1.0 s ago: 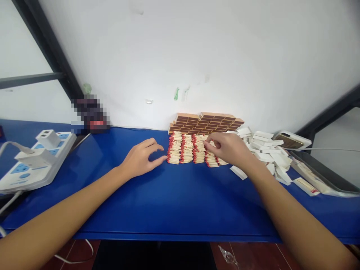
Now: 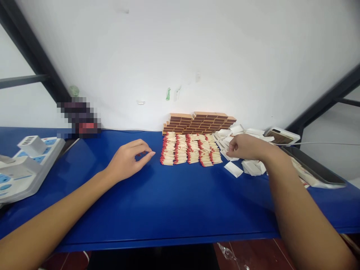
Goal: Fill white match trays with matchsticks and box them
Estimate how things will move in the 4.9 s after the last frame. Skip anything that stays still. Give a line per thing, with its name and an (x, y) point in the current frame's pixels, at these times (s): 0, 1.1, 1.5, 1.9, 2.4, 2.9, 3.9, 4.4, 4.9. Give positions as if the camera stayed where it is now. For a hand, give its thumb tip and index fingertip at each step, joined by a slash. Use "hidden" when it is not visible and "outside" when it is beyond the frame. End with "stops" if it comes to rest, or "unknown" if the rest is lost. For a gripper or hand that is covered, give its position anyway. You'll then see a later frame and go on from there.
white match tray: (230, 156) (169, 187) (168, 181) (167, 178) (168, 179) (167, 179) (167, 177) (171, 177) (195, 174)
white match tray: hidden (189, 168) (192, 164) (227, 153) (229, 154) hidden hidden hidden hidden
left hand: (154, 153)/(152, 155) (166, 195)/(163, 183) (165, 187)/(162, 178) (165, 183)/(160, 175) (165, 184)/(160, 177) (165, 185)/(160, 177) (164, 183)/(160, 175) (170, 184)/(166, 174) (195, 183)/(187, 171)
right hand: (232, 155)/(235, 155) (194, 180)/(192, 169) (195, 171)/(207, 169) (232, 155)/(242, 155) (223, 153)/(234, 155) (220, 167)/(227, 164) (207, 168)/(211, 169) (208, 170)/(211, 170) (211, 170)/(211, 168)

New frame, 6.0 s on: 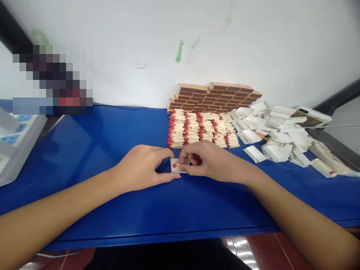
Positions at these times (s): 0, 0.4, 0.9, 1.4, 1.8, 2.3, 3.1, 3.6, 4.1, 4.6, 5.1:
white match tray: (179, 166) (178, 168) (179, 169) (179, 169) (177, 157) (178, 162) stops
left hand: (178, 174)/(170, 164) (176, 175)/(168, 166) (172, 175)/(167, 169) (171, 174)/(169, 166) (169, 162)/(168, 153) (171, 166)/(169, 158) (173, 166)/(168, 158) (173, 166)/(168, 158) (173, 166)/(168, 158) (170, 168)/(169, 158) (173, 167)/(169, 159)
right hand: (179, 169)/(183, 169) (179, 170)/(183, 170) (181, 169)/(184, 172) (182, 163)/(183, 168) (183, 155)/(184, 159) (180, 161)/(182, 164) (180, 161)/(182, 164) (180, 160)/(183, 163) (181, 162)/(183, 165) (188, 154)/(185, 158) (179, 163)/(185, 165)

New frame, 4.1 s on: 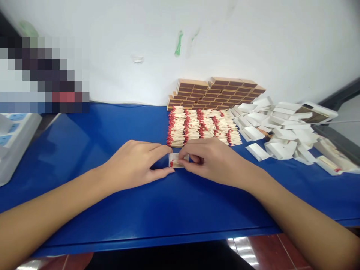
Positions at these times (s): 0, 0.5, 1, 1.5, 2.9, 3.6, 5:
right hand: (181, 161)/(183, 164) (188, 153)/(185, 156) (179, 162)/(185, 165) (184, 152)/(183, 156) (201, 137)/(199, 141) (195, 145)/(197, 148) (184, 159)/(183, 162)

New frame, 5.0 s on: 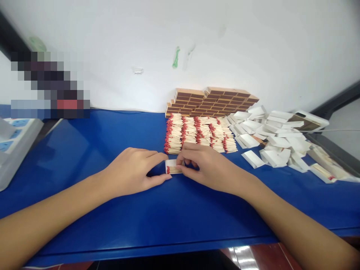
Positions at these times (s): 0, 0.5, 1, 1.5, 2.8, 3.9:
red-tipped matchstick: hidden (189, 155) (190, 154) (189, 154) (174, 167) hidden
right hand: (180, 166)/(179, 169) (194, 153)/(194, 158) (191, 153)/(195, 158) (192, 153)/(196, 158) (180, 167)/(181, 170) (191, 154)/(195, 159)

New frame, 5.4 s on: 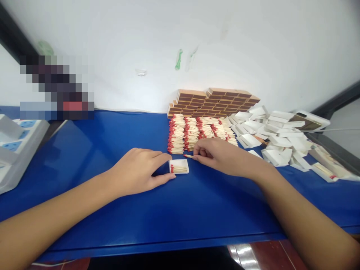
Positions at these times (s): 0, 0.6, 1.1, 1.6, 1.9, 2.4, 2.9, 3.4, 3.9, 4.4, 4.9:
red-tipped matchstick: (190, 156) (191, 156) (186, 157) (179, 167) (180, 168) hidden hidden hidden hidden hidden hidden
right hand: (195, 157)/(199, 160) (195, 155)/(198, 158) (189, 158)/(194, 162) (185, 167)/(186, 171) (186, 163)/(186, 167) (195, 158)/(199, 162) (199, 151)/(199, 155) (193, 154)/(195, 158) (192, 153)/(190, 153) (197, 150)/(196, 153) (192, 153)/(193, 156)

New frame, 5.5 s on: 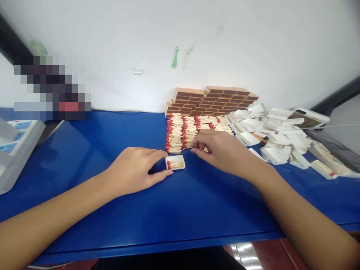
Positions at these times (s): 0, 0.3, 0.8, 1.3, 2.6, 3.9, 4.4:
red-tipped matchstick: hidden hidden hidden hidden (188, 157) (175, 164) hidden
right hand: (196, 148)/(195, 151) (194, 149)/(195, 153) (195, 147)/(196, 151) (195, 149)/(195, 153) (193, 156)/(195, 160) (181, 164)/(182, 167) (191, 160)/(197, 164)

